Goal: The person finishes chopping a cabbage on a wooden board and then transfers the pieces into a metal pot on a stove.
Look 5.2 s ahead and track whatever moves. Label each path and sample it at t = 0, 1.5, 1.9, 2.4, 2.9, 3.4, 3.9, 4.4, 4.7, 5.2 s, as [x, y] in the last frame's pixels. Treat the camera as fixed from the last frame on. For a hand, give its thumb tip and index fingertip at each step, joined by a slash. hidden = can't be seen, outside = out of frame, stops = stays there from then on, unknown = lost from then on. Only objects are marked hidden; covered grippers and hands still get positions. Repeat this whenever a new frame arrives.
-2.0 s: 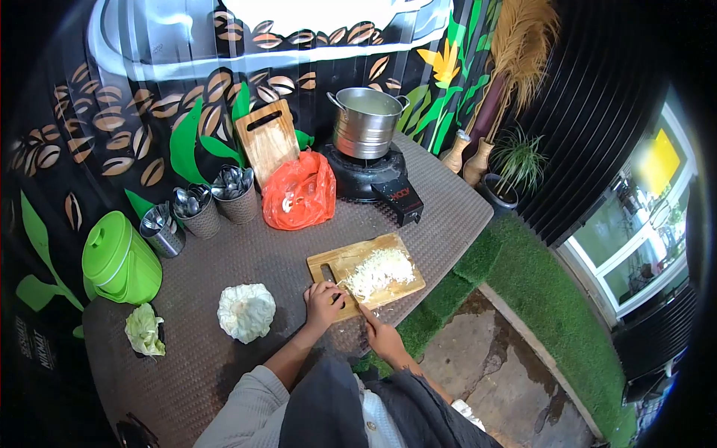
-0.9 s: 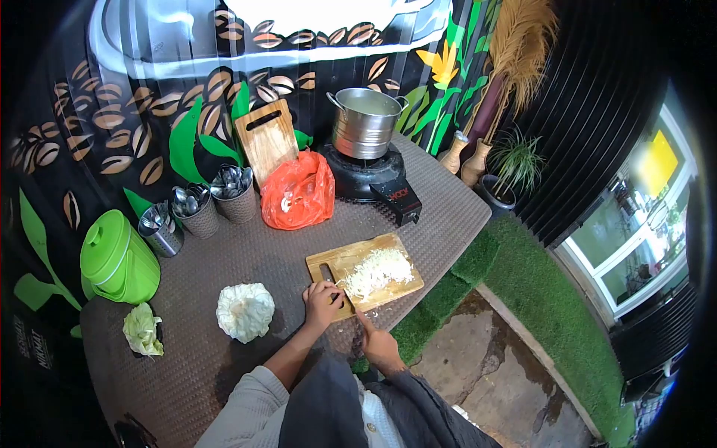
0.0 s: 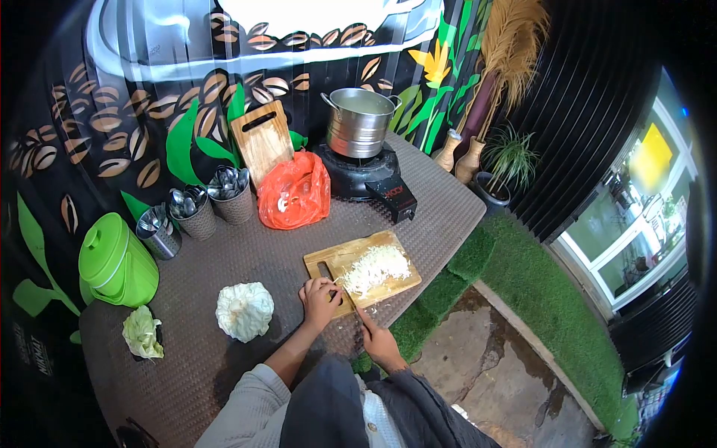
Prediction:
kitchen knife with black handle: [354, 304] [373, 300] [380, 317] [385, 304] [407, 257] [418, 258] [417, 268] [409, 272] stops
left hand: [341, 293]/[336, 291] [356, 300]/[364, 275] [361, 307]/[375, 301] [360, 292]/[372, 282] [355, 267]/[362, 255] [407, 275]/[400, 241] [406, 272]/[398, 243] [404, 267]/[394, 244] [403, 268]/[392, 245] [403, 258]/[391, 235]
right hand: [363, 329]/[361, 308] [380, 324]/[382, 301] [380, 328]/[390, 303] [388, 316]/[397, 302] [420, 277]/[418, 275] [426, 271]/[426, 275] [425, 280]/[427, 276] [413, 278]/[411, 269] stops

